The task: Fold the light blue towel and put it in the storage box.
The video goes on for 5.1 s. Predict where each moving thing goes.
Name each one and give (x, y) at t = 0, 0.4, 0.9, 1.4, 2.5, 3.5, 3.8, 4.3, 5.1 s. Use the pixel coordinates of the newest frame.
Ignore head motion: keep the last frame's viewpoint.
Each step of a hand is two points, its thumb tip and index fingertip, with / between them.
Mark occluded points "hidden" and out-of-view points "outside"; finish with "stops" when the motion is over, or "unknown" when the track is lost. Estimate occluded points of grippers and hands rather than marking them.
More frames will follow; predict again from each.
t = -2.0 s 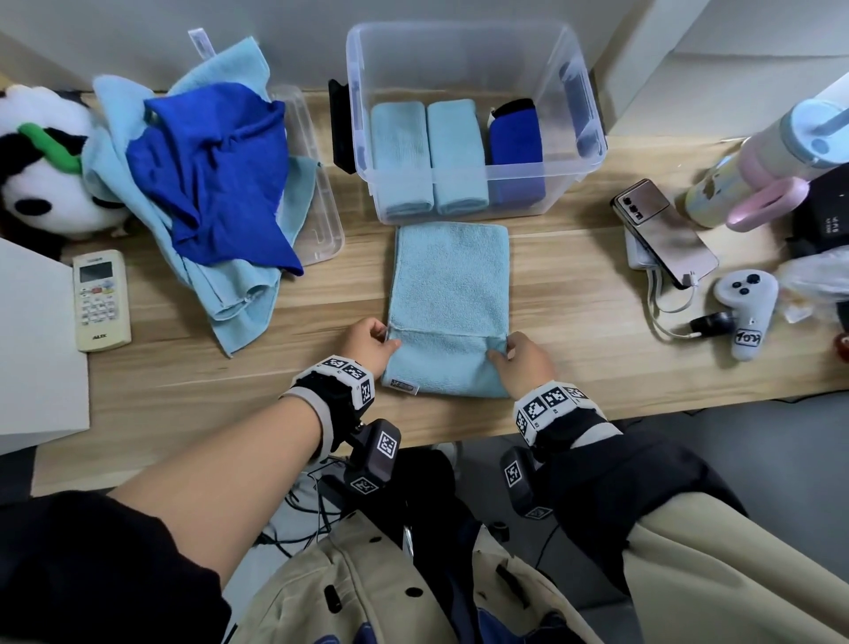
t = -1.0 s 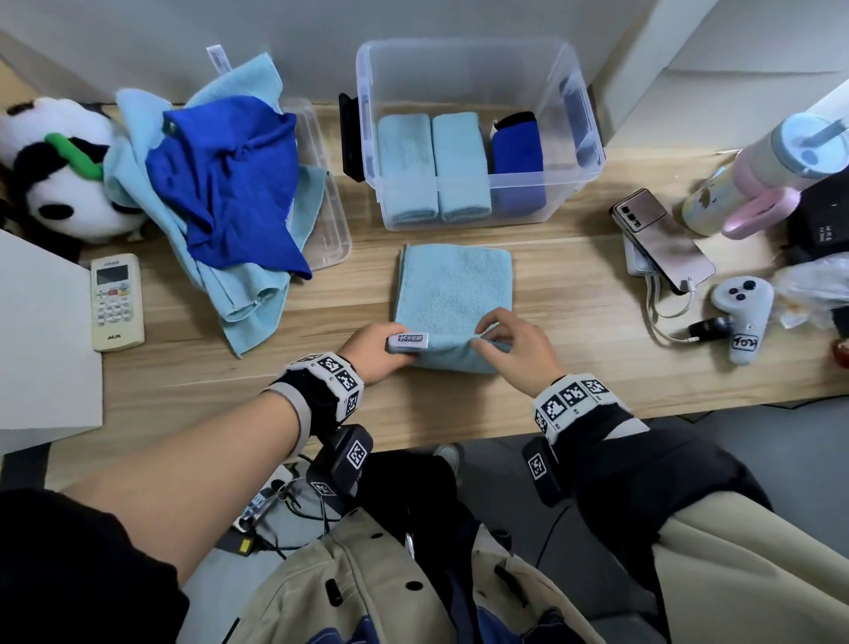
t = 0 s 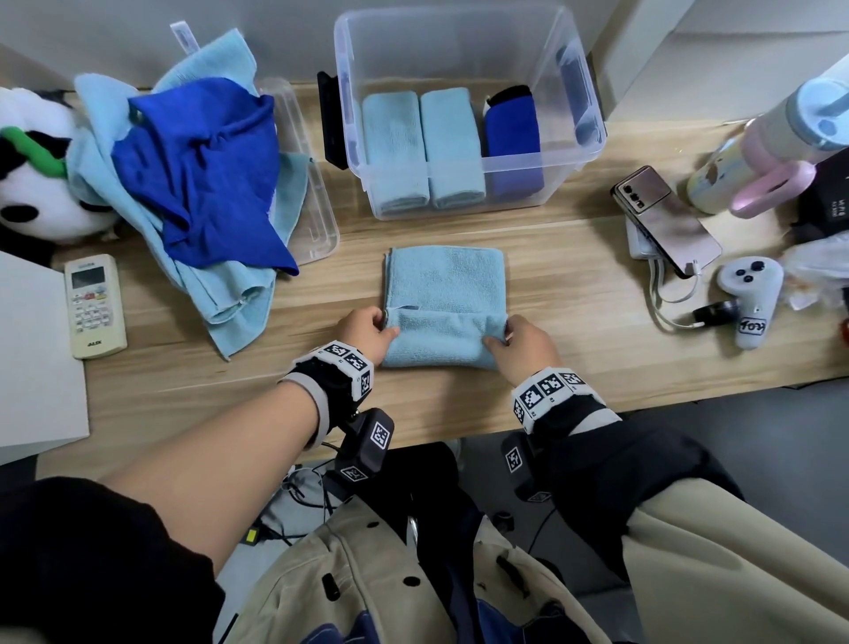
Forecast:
light blue towel: (446, 307) (443, 312) (440, 313) (437, 311) (408, 325) (387, 204) (411, 68) (397, 84) (365, 101)
left hand: (396, 329)/(385, 330) (393, 324)/(384, 326) (396, 334)/(381, 335) (409, 358)/(406, 323) (374, 295)/(347, 298) (403, 220)/(388, 178) (368, 102)/(371, 85) (343, 106)/(319, 78) (272, 202)/(281, 195)
right hand: (487, 335)/(501, 337) (491, 327)/(502, 322) (465, 380)/(450, 334) (468, 338)/(459, 317) (438, 335)/(464, 347) (426, 223)/(418, 214) (456, 107)/(449, 84) (431, 117)/(419, 105) (426, 81)/(408, 73)

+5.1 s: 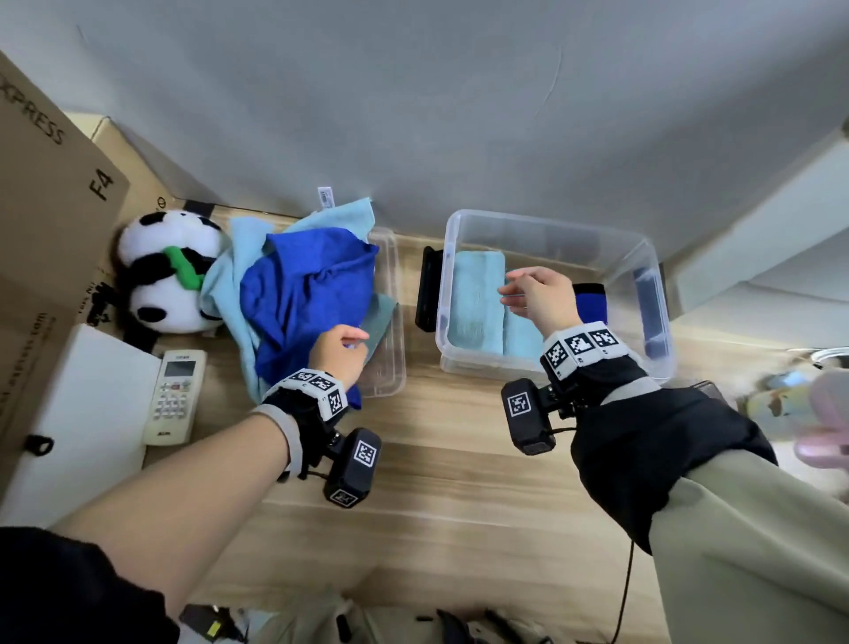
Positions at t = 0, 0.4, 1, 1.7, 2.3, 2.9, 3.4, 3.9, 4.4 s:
light blue towel: (340, 219) (340, 219) (340, 219) (346, 269) (471, 275) (498, 382) (564, 392) (576, 382) (581, 377)
dark blue cloth: (308, 295) (308, 295) (308, 295) (343, 239) (395, 312) stops
left hand: (359, 344)/(368, 337) (281, 394)/(261, 383) (280, 402)/(264, 399) (298, 336)/(282, 293) (416, 334)/(406, 283) (515, 382)/(509, 360) (662, 380)/(673, 412) (493, 309)/(495, 352) (464, 325)/(474, 365)
right hand: (521, 283)/(508, 278) (419, 351)/(403, 347) (342, 428)/(340, 415) (389, 263)/(387, 267) (502, 182)/(490, 197) (534, 381)/(534, 384) (608, 488)/(615, 462) (843, 467)/(812, 484) outside/(843, 490)

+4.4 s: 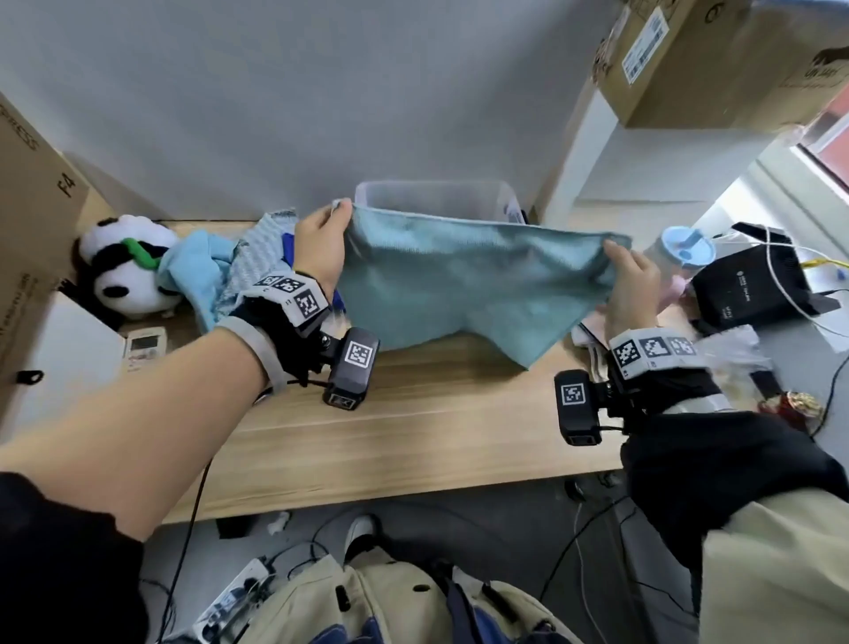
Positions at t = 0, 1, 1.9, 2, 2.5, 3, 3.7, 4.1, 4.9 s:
light blue towel: (474, 281) (444, 417) (446, 397) (446, 397) (451, 385) (450, 381) (447, 379) (444, 380) (459, 322)
left hand: (349, 204)/(358, 223) (360, 392)/(363, 383) (373, 395)/(370, 379) (368, 403)/(363, 385) (357, 354)/(352, 352) (365, 356)/(364, 354) (355, 338)/(354, 344) (357, 350)/(345, 336) (456, 250)/(457, 260)
right hand: (600, 239)/(591, 251) (549, 392)/(555, 418) (521, 384)/(535, 373) (524, 398)/(540, 382) (544, 359)/(543, 368) (528, 346)/(527, 353) (529, 343)/(531, 350) (523, 372)/(531, 382) (505, 317)/(501, 309)

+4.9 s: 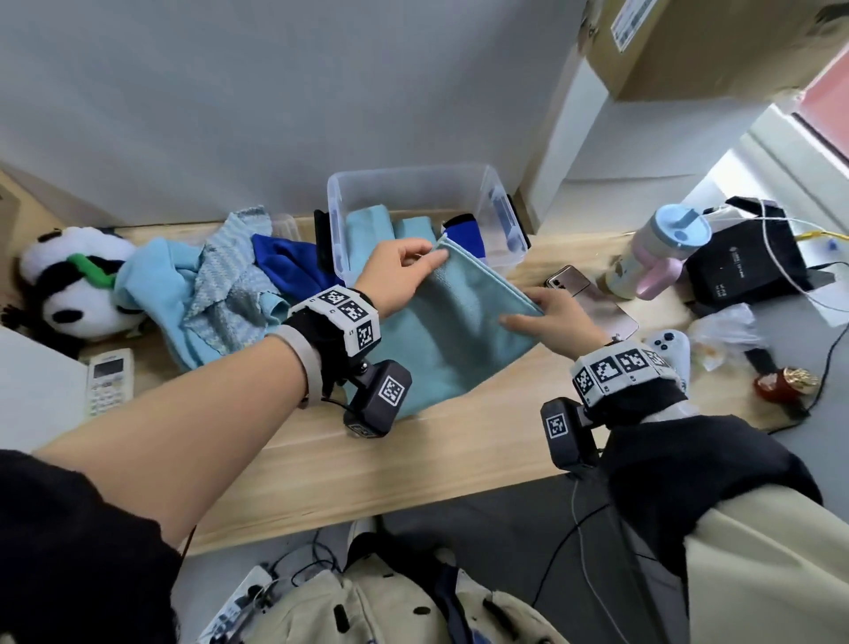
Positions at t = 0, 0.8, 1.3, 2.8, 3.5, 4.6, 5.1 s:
light blue towel: (451, 325) (469, 289) (449, 394) (436, 380) (435, 388) (435, 380) (437, 381)
left hand: (444, 252)/(446, 262) (395, 263)/(401, 286) (394, 419)/(395, 428) (392, 346)/(400, 330) (403, 448)/(398, 436) (383, 419)/(383, 410) (390, 424)/(383, 413)
right hand: (500, 321)/(495, 311) (525, 262)/(513, 269) (493, 414)/(486, 417) (468, 402)/(472, 396) (471, 440)/(460, 437) (474, 405)/(484, 408) (461, 463)/(453, 438)

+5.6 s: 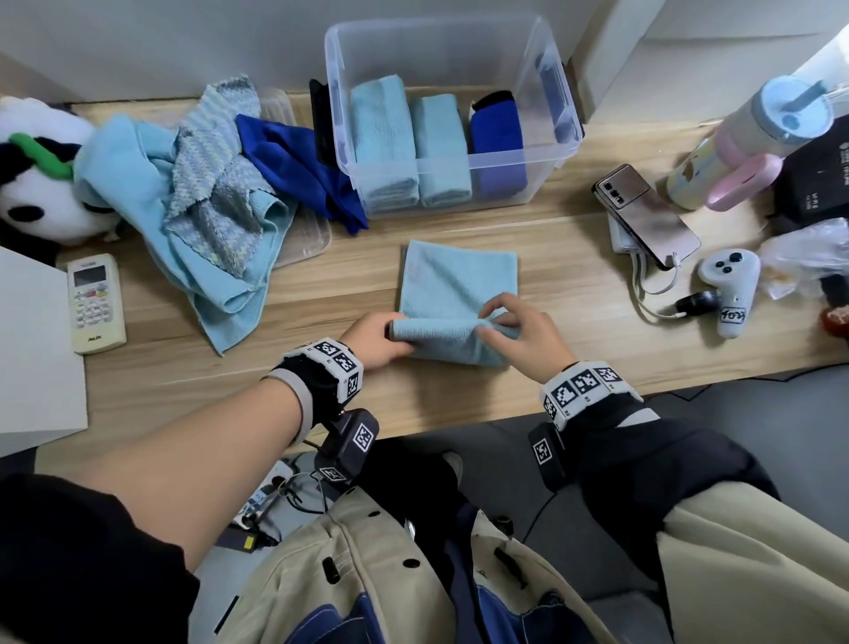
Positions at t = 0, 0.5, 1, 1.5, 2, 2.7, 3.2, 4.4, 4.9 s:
light blue towel: (458, 304) (457, 311) (451, 316) (452, 301) (454, 303) (425, 289) (394, 320) (476, 92) (457, 108)
left hand: (416, 351)/(416, 334) (405, 328)/(394, 337) (401, 340)/(393, 343) (427, 314)/(421, 302) (405, 299)/(398, 294) (370, 286)/(346, 303) (382, 319)/(372, 324) (364, 79)/(362, 63) (343, 107)/(320, 72)
right hand: (478, 331)/(483, 321) (504, 334)/(513, 342) (475, 355)/(484, 314) (480, 328)/(471, 317) (501, 288)/(509, 286) (446, 313)/(479, 260) (398, 324)/(415, 325) (497, 82)/(488, 72) unknown

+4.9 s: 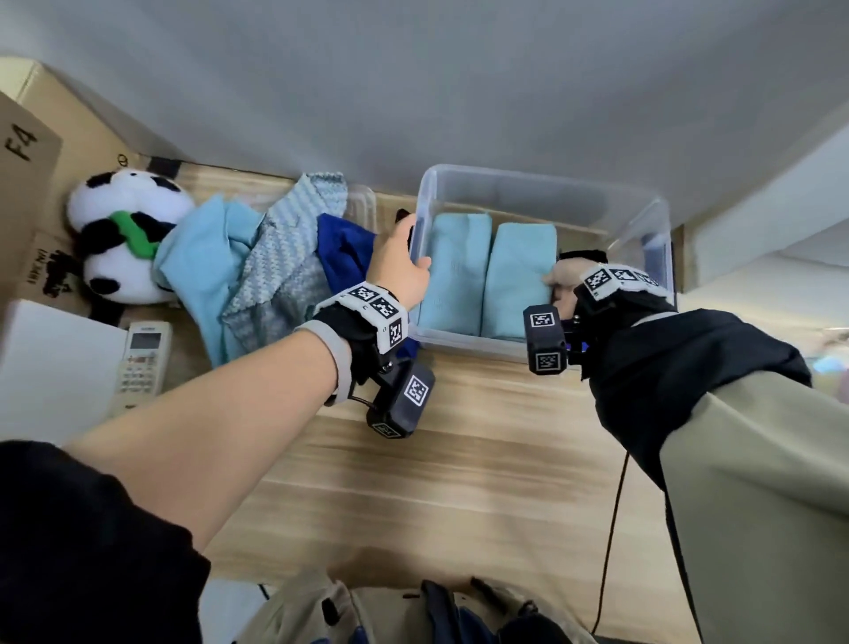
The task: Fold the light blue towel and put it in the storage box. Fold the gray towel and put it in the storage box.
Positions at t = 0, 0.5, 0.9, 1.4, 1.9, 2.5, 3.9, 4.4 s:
light blue towel: (543, 277) (517, 286) stops
gray striped towel: (284, 263) (284, 263) (284, 263) (284, 263) (294, 271) (338, 349) (514, 411) (539, 377)
left hand: (423, 253)/(410, 210) (415, 256)/(395, 233) (304, 313)/(307, 303) (236, 349)/(229, 320) (247, 302)/(258, 293) (330, 338)/(307, 337) (417, 349)/(412, 337) (389, 323)/(389, 334)

